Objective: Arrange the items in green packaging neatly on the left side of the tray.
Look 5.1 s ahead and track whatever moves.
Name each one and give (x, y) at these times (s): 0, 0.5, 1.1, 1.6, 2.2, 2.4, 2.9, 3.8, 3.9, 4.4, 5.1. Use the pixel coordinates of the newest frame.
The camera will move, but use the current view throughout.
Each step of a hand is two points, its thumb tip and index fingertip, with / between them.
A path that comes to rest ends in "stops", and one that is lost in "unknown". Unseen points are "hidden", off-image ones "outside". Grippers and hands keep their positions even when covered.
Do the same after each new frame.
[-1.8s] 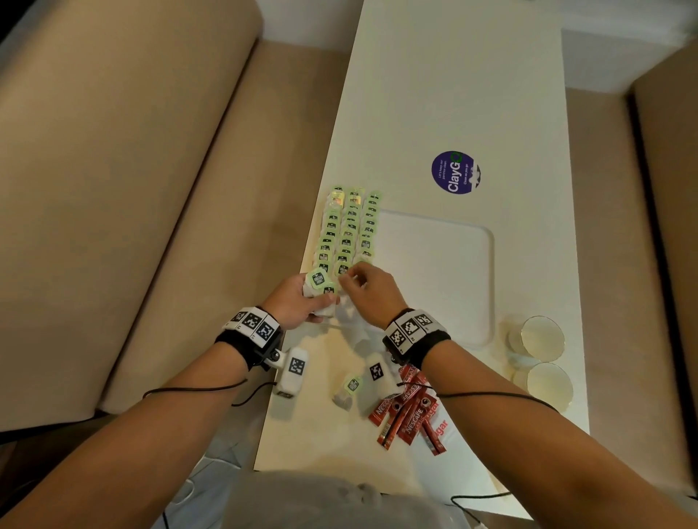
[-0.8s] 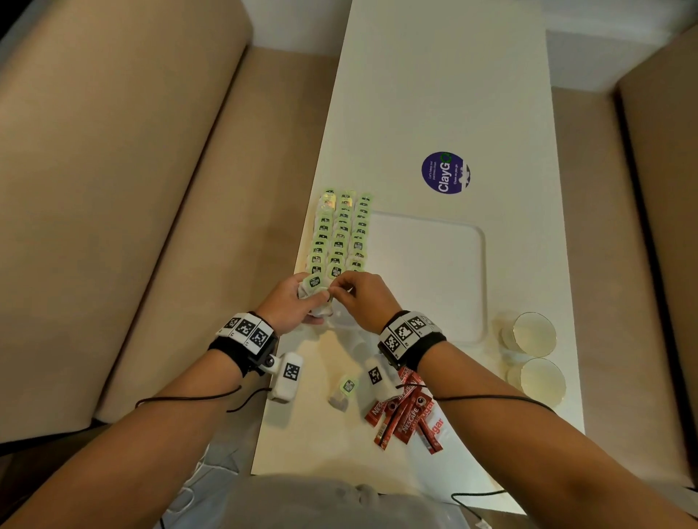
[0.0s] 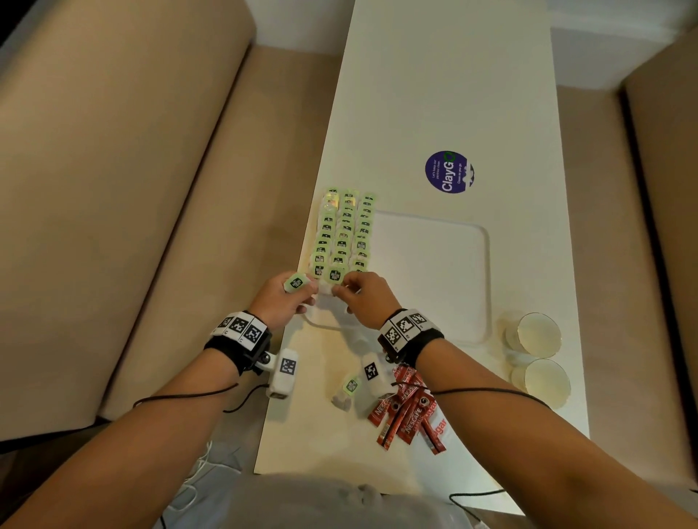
green-lidded creamer cup: (330, 287) (318, 280) (318, 272) stops
green-lidded creamer cup: (296, 282) (285, 288) (308, 292) (338, 283) stops
green-lidded creamer cup: hidden hidden hidden (302, 287) (302, 290) (311, 292) (334, 280) (355, 291) stops
left hand: (315, 286)/(315, 281) (296, 292)/(302, 290) (324, 307)/(321, 287) (321, 292)/(319, 284) (308, 291)/(308, 280) (317, 293)/(315, 276) (335, 290)/(329, 267) (326, 306)/(339, 296) (325, 308)/(338, 298) (323, 309)/(336, 301) (325, 370)/(328, 373)
right hand: (334, 287)/(342, 298) (323, 290)/(329, 304) (320, 287)/(322, 292) (340, 291)/(343, 303) (338, 296)/(352, 304) (333, 278)/(342, 296) (340, 278)/(343, 292) (356, 297)/(364, 300) (357, 297)/(366, 297) (361, 299)/(366, 297) (349, 387)/(342, 368)

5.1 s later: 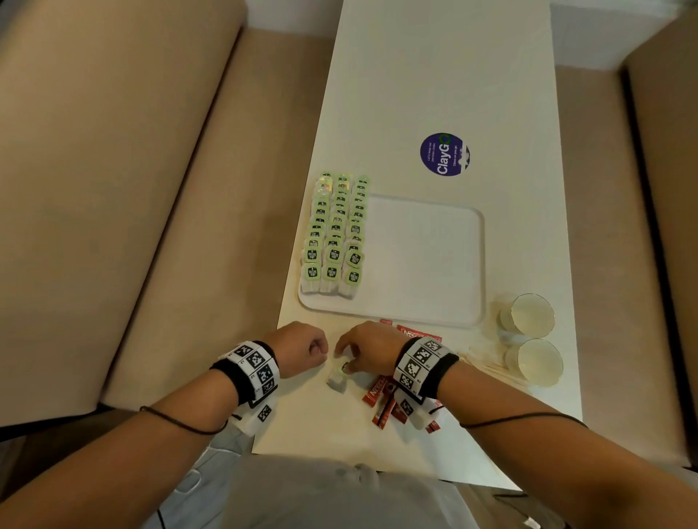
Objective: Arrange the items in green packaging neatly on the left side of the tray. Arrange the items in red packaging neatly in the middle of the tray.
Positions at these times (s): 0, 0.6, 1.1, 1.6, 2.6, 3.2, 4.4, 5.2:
green-lidded creamer cup: (340, 374) (344, 332) (335, 278) (327, 287) stops
left hand: (320, 353)/(323, 356) (336, 343)/(331, 345) (317, 289)/(321, 285) (290, 279)/(297, 268) (298, 266)/(304, 245) (305, 252)/(312, 227) (312, 256)/(312, 237) (405, 358)/(380, 333)
right hand: (344, 368)/(337, 351) (344, 333)/(343, 327) (334, 287)/(346, 301) (326, 298)/(341, 306) (346, 260)/(345, 242) (349, 237)/(352, 226) (374, 243)/(393, 213) (421, 345)/(412, 331)

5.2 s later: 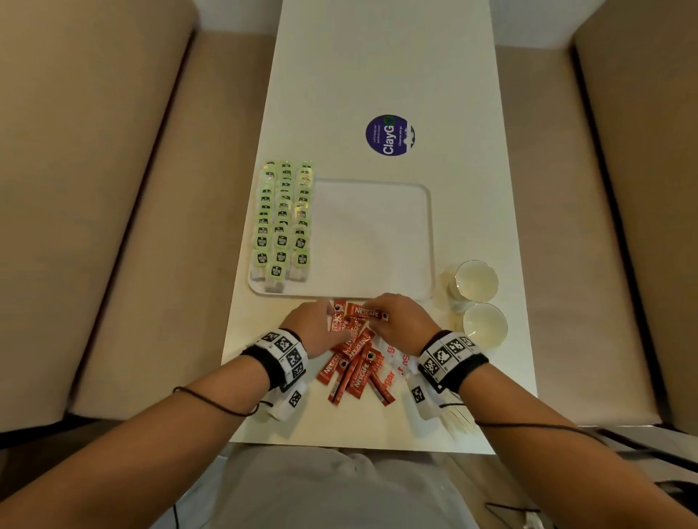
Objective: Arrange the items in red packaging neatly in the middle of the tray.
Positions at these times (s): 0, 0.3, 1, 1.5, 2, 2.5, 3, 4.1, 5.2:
red Nescafe stick: (366, 312) (366, 317) (370, 312) (356, 291) (351, 270) (340, 246) (333, 227) (334, 184) (334, 182)
red Nescafe stick: hidden hidden (340, 314) (329, 282) (331, 259) (300, 238) (298, 217) (293, 187) (316, 224)
red Nescafe stick: hidden hidden hidden hidden (324, 259) (294, 238) (293, 218) (285, 186) (301, 212)
red Nescafe stick: hidden hidden hidden hidden (319, 262) (289, 241) (287, 222) (280, 190) (295, 213)
left hand: (354, 333)/(332, 313) (357, 336)/(338, 309) (337, 325)/(334, 329) (327, 301)/(340, 294) (342, 265)/(337, 278) (316, 242)/(317, 249) (311, 221)/(313, 227) (296, 193)/(299, 196) (313, 219)/(316, 228)
right hand: (369, 319)/(362, 308) (370, 324)/(363, 312) (365, 317)/(364, 308) (360, 295)/(358, 300) (348, 268)/(355, 279) (368, 247)/(362, 248) (361, 225)/(357, 228) (351, 183)/(351, 192) (330, 210)/(326, 217)

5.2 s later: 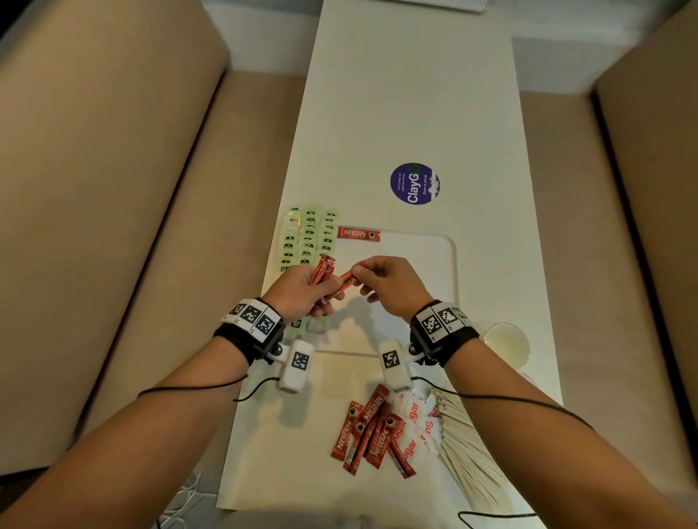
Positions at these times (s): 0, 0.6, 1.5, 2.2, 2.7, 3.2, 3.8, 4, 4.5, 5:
red Nescafe stick: (342, 282) (347, 283) (355, 246) stops
red Nescafe stick: (327, 268) (314, 269) (307, 252) (317, 256) (326, 266) (338, 276) (343, 274) (355, 255) stops
red Nescafe stick: (321, 269) (307, 270) (302, 254) (307, 249) (308, 257) (314, 261) (301, 262) (299, 261) (300, 262) (308, 264)
left hand: (339, 276)/(341, 285) (331, 288)/(332, 277) (321, 256)/(323, 265) (316, 261)/(323, 262) (324, 266)/(328, 266) (338, 280)/(336, 269) (326, 278)/(327, 270) (321, 272)/(322, 269) (319, 279)/(321, 272) (317, 280)/(327, 271)
right hand: (357, 267)/(352, 274) (363, 285)/(363, 274) (381, 248)/(378, 250) (376, 243)/(377, 250) (359, 231)/(368, 256) (347, 264)/(346, 277) (369, 270)/(366, 276) (381, 255)/(378, 263) (375, 251)/(373, 262) (374, 248)/(387, 252)

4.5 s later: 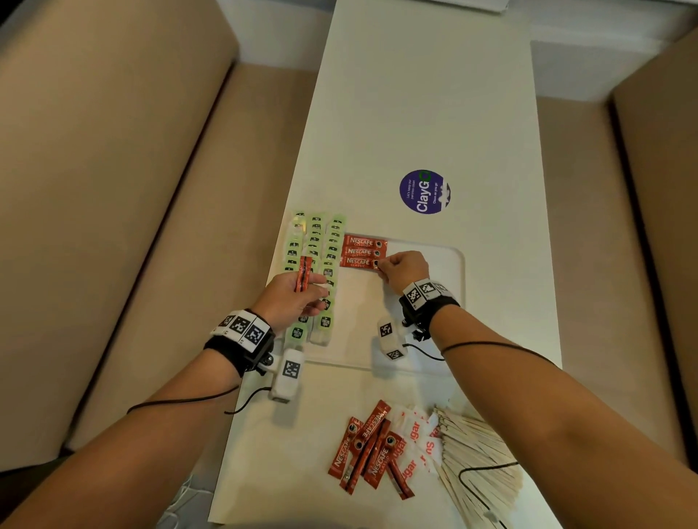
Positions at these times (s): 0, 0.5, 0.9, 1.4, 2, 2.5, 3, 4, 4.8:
red Nescafe stick: (304, 273) (312, 274) (330, 284) (339, 305) (346, 298) (363, 273) (361, 275) stops
left hand: (323, 291)/(326, 283) (321, 292)/(332, 283) (341, 303)/(347, 296) (347, 322)/(355, 311) (332, 303)/(336, 296) (335, 291)/(337, 274) (352, 312)/(357, 287) (364, 305)/(353, 262) (361, 309)/(350, 266)
right hand: (381, 262)/(379, 273) (380, 258)/(394, 263) (349, 268)/(345, 281) (353, 296)/(350, 295) (373, 297)/(373, 300) (389, 274)/(388, 277) (379, 274)/(383, 277) (377, 271)/(371, 261) (376, 261)/(371, 255)

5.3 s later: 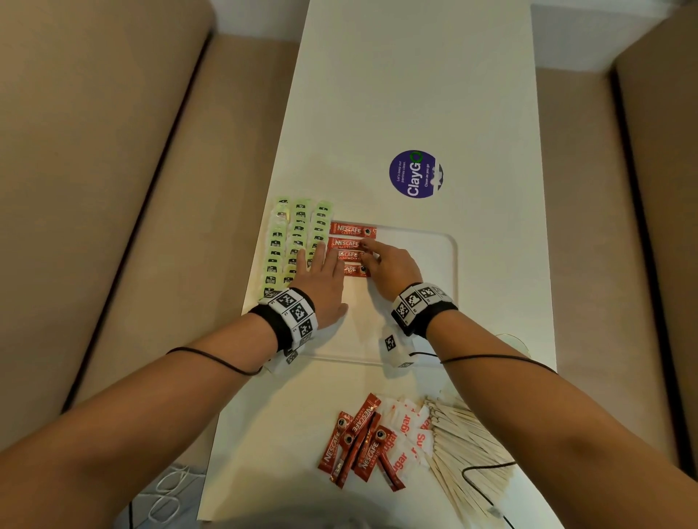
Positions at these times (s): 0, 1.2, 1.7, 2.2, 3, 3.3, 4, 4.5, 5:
bunch of red Nescafe sticks: (338, 447) (337, 447) (336, 428) (326, 429) (323, 403) (322, 381) (326, 365) (312, 361) (312, 345)
red Nescafe stick: (372, 453) (372, 453) (361, 441) (355, 426) (356, 412) (352, 401) (352, 360) (351, 350) (356, 352)
red Nescafe stick: (364, 416) (364, 416) (356, 432) (351, 435) (353, 443) (357, 450) stops
left hand: (350, 301)/(339, 254) (351, 445)/(345, 411) (334, 422)/(336, 406) (333, 415)/(331, 404) (309, 408)/(315, 403) (319, 386)/(317, 387) (356, 377)/(350, 368) (320, 356)/(321, 352) (337, 357)/(330, 350)
right hand: (365, 250)/(362, 240) (375, 446)/(359, 408) (371, 432)/(366, 413) (365, 431)/(361, 408) (366, 411)/(360, 400) (366, 402)/(360, 392) (356, 373)/(358, 376) (366, 359)/(358, 333) (364, 362)/(355, 339)

